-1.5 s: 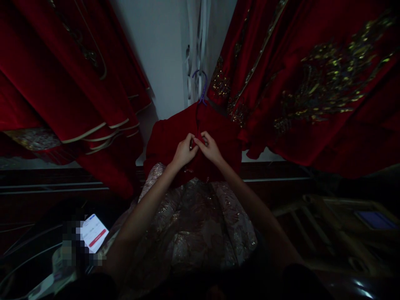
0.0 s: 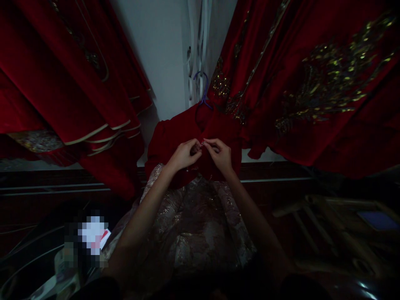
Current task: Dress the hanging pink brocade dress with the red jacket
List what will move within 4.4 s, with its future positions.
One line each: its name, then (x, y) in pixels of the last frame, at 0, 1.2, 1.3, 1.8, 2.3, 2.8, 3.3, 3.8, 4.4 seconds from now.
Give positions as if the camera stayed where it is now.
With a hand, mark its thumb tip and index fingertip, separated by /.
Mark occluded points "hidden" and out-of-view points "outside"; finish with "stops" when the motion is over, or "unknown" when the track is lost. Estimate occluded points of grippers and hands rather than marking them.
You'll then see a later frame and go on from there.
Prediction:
left hand: (200, 152)/(201, 149) (202, 151)/(204, 149) (201, 152)/(203, 149) (202, 162)/(204, 152) (194, 160)/(194, 152) (186, 157)/(183, 153) (188, 155)/(186, 150) stops
right hand: (207, 145)/(204, 141) (203, 148)/(203, 140) (202, 148)/(203, 140) (203, 162)/(207, 152) (231, 153)/(229, 151) (229, 162)/(230, 145) (214, 164)/(216, 156) (190, 156)/(191, 149) (191, 152)/(189, 148)

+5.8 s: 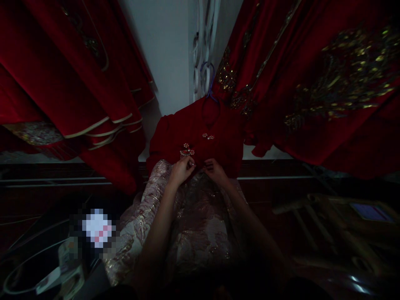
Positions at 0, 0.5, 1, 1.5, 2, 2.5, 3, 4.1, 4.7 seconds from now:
left hand: (194, 167)/(194, 164) (194, 167)/(197, 165) (198, 165)/(198, 163) (196, 162)/(196, 161) (197, 164)/(197, 161) (195, 164)/(196, 161) (189, 162)/(187, 158) (195, 172)/(196, 170) (196, 170)/(196, 169)
right hand: (204, 169)/(205, 163) (203, 173)/(203, 167) (200, 163)/(203, 157) (198, 164)/(199, 157) (199, 161)/(200, 157) (198, 161)/(199, 158) (204, 166)/(205, 160) (199, 171)/(200, 166) (199, 171)/(200, 166)

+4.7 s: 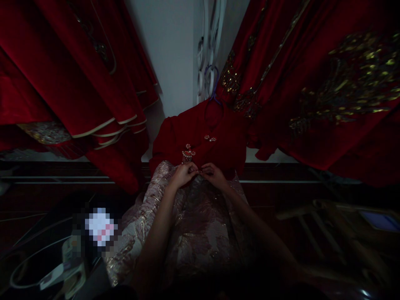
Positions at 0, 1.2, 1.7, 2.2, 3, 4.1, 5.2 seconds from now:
left hand: (199, 172)/(198, 171) (192, 151)/(192, 150) (192, 148)/(193, 148) (214, 143)/(213, 140) (213, 139)/(216, 138) (216, 139)/(215, 141) (211, 141)/(206, 140)
right hand: (201, 174)/(203, 168) (208, 172)/(207, 168) (205, 174)/(205, 170) (216, 182)/(215, 180) (224, 183)/(222, 180) (224, 184)/(222, 180) (219, 159)/(218, 155)

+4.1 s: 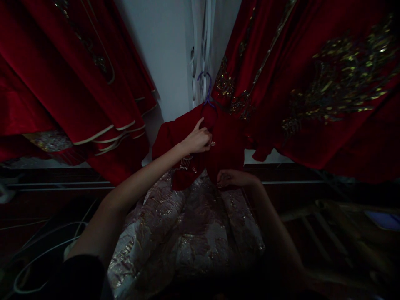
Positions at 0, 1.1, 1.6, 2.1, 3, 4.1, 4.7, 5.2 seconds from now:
red jacket: (200, 145) (200, 145) (196, 130) (198, 127) (167, 156) stops
pink brocade dress: (193, 225) (193, 225) (193, 225) (193, 225) (191, 209) (190, 219) stops
left hand: (211, 142)/(210, 144) (207, 144)/(202, 143) unknown
right hand: (220, 185)/(219, 182) (214, 161)/(214, 157) (216, 123)/(221, 125) (236, 124)/(234, 123) (244, 127)/(242, 131) (238, 153)/(236, 153) (261, 140)/(258, 141) (259, 133)/(255, 136)

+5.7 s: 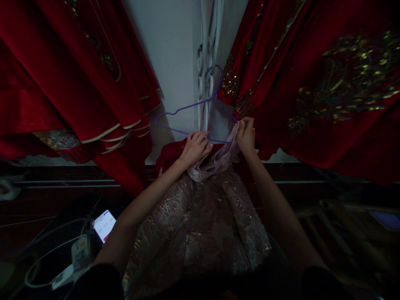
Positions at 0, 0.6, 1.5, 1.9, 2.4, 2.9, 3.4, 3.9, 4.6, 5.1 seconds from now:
red jacket: (171, 155) (171, 155) (171, 155) (172, 164) (174, 166) (168, 161) (170, 160) (168, 146) (191, 142) (193, 132)
pink brocade dress: (201, 212) (196, 207) (197, 205) (198, 207) (200, 205) (200, 205) (200, 205) (203, 207) (204, 211) (198, 214)
left hand: (209, 145)/(209, 145) (158, 133)/(158, 132) (180, 116)/(177, 116) (172, 131)/(171, 145) (186, 152)/(185, 148) (166, 148)/(169, 146) (176, 132)/(175, 134) (162, 119)/(161, 114) (203, 122)/(203, 123) (190, 137)/(188, 137)
right hand: (243, 122)/(240, 121) (247, 120)/(244, 118) (248, 120)/(245, 119) (246, 119)/(244, 119) (246, 120)/(244, 119) (246, 120)/(243, 119) (246, 120)/(243, 120) (246, 120)/(246, 123) (243, 122)/(242, 124) (226, 124)/(228, 127)

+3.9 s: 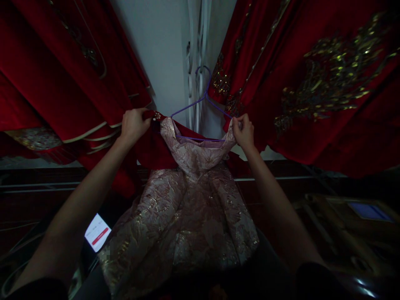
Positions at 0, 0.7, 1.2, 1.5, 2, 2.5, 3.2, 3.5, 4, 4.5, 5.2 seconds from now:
red jacket: (157, 146) (179, 141) (182, 131) (182, 135) (189, 130) (188, 136) (196, 140) (197, 138) (195, 140) stops
pink brocade dress: (189, 206) (189, 209) (186, 222) stops
left hand: (151, 118)/(151, 113) (192, 121)/(192, 122) (180, 136)/(178, 136) (181, 112)/(181, 112) (188, 122)/(180, 114) (190, 121)/(184, 118) (205, 142)/(197, 120) (191, 136)/(192, 129) (194, 144)/(193, 140) (199, 147)/(201, 142) (200, 144)/(201, 144)
right hand: (235, 119)/(235, 122) (232, 121)/(231, 123) (216, 123)/(218, 126) (209, 130)/(215, 125) (245, 118)/(247, 113) (224, 130)/(223, 128) (209, 140)/(210, 136) (207, 142)/(209, 136) (202, 145)/(204, 138) stops

